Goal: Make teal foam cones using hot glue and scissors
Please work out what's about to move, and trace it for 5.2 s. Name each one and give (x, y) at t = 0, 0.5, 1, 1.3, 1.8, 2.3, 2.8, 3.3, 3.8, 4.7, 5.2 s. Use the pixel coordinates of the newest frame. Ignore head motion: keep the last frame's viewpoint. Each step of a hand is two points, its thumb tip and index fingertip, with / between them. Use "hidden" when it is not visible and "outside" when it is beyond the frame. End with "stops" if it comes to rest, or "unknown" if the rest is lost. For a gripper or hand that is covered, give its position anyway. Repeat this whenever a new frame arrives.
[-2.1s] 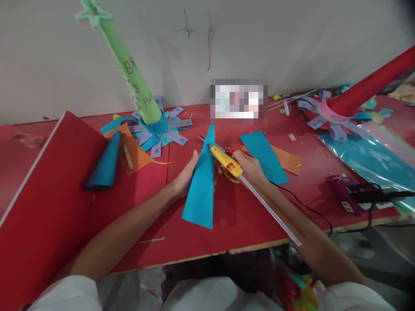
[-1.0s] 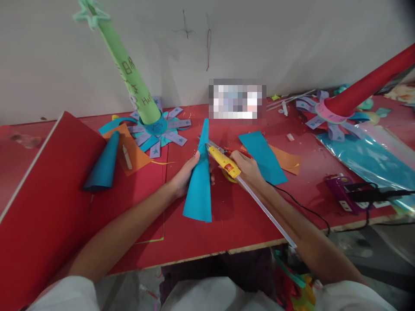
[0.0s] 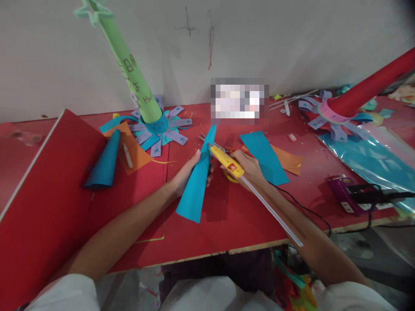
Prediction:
large teal foam cone: (197, 181) (197, 181) (197, 181) (197, 180) (197, 178) (201, 178) (200, 180) (200, 179) (201, 178) (202, 179) (206, 178)
yellow hot glue gun: (228, 162) (226, 163) (225, 164) (228, 163) (229, 163) (230, 159) (233, 155) (231, 158) stops
left hand: (201, 147)/(212, 163) (201, 146)/(214, 165) (201, 146)/(214, 164) (200, 147)/(213, 167) (202, 147)/(211, 162) (207, 160)/(211, 158) (209, 163)/(211, 153) (211, 165)/(212, 155) (212, 165)/(211, 157) (213, 165)/(212, 156) (200, 147)/(218, 154)
right hand: (223, 164)/(229, 163) (225, 165)/(230, 165) (225, 165)/(230, 165) (225, 163)/(231, 164) (225, 162)/(231, 164) (222, 162)/(233, 164) (223, 159)/(226, 159) (222, 161)/(236, 164) (221, 163)/(238, 165) stops

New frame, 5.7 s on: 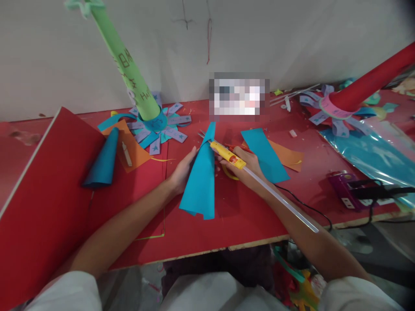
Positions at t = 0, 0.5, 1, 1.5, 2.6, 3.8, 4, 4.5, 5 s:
large teal foam cone: (202, 176) (200, 175) (207, 177) (198, 174) (192, 175) (195, 175) (196, 175) (201, 176) (201, 176)
left hand: (197, 145)/(216, 152) (200, 145)/(210, 157) (200, 148)/(210, 156) (200, 145)/(211, 155) (196, 141)/(207, 158) (200, 145)/(209, 160) (201, 145)/(210, 160) (194, 145)/(215, 158) (200, 148)/(213, 158)

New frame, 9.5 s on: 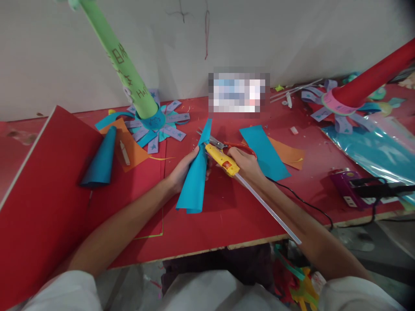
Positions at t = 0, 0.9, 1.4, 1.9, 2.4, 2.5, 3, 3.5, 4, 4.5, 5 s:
large teal foam cone: (196, 173) (196, 172) (196, 172) (198, 170) (200, 171) (201, 171) (201, 167) (195, 162) stops
yellow hot glue gun: (222, 160) (223, 158) (224, 157) (224, 155) (225, 154) (225, 154) (225, 155) (238, 142) (233, 146) (225, 157) (224, 159)
left hand: (199, 144)/(210, 159) (199, 143)/(209, 159) (199, 142)/(209, 161) (199, 143)/(211, 158) (198, 146)/(211, 152) (199, 146)/(210, 152) (195, 144)/(206, 150) (193, 141)/(208, 148) (194, 142)/(210, 149) (196, 143)/(210, 154) (197, 141)/(209, 156)
right hand: (223, 161)/(228, 163) (223, 160)/(235, 163) (223, 159)/(236, 162) (224, 157)/(231, 159) (225, 157)/(232, 158) (225, 157)/(232, 158) (225, 158)/(231, 159) (232, 146)/(241, 151) (227, 150)/(235, 151) (217, 162)/(225, 157) (220, 160)/(223, 158)

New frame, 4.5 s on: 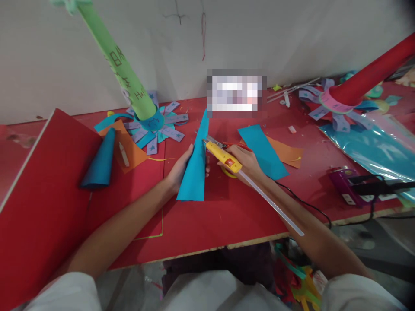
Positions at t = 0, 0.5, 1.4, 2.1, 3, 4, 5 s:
right hand: (216, 163)/(224, 157) (219, 160)/(222, 158) (219, 160)/(229, 161) (220, 160)/(228, 162) (221, 160)/(232, 162) (220, 160)/(227, 162) (221, 162)/(228, 164)

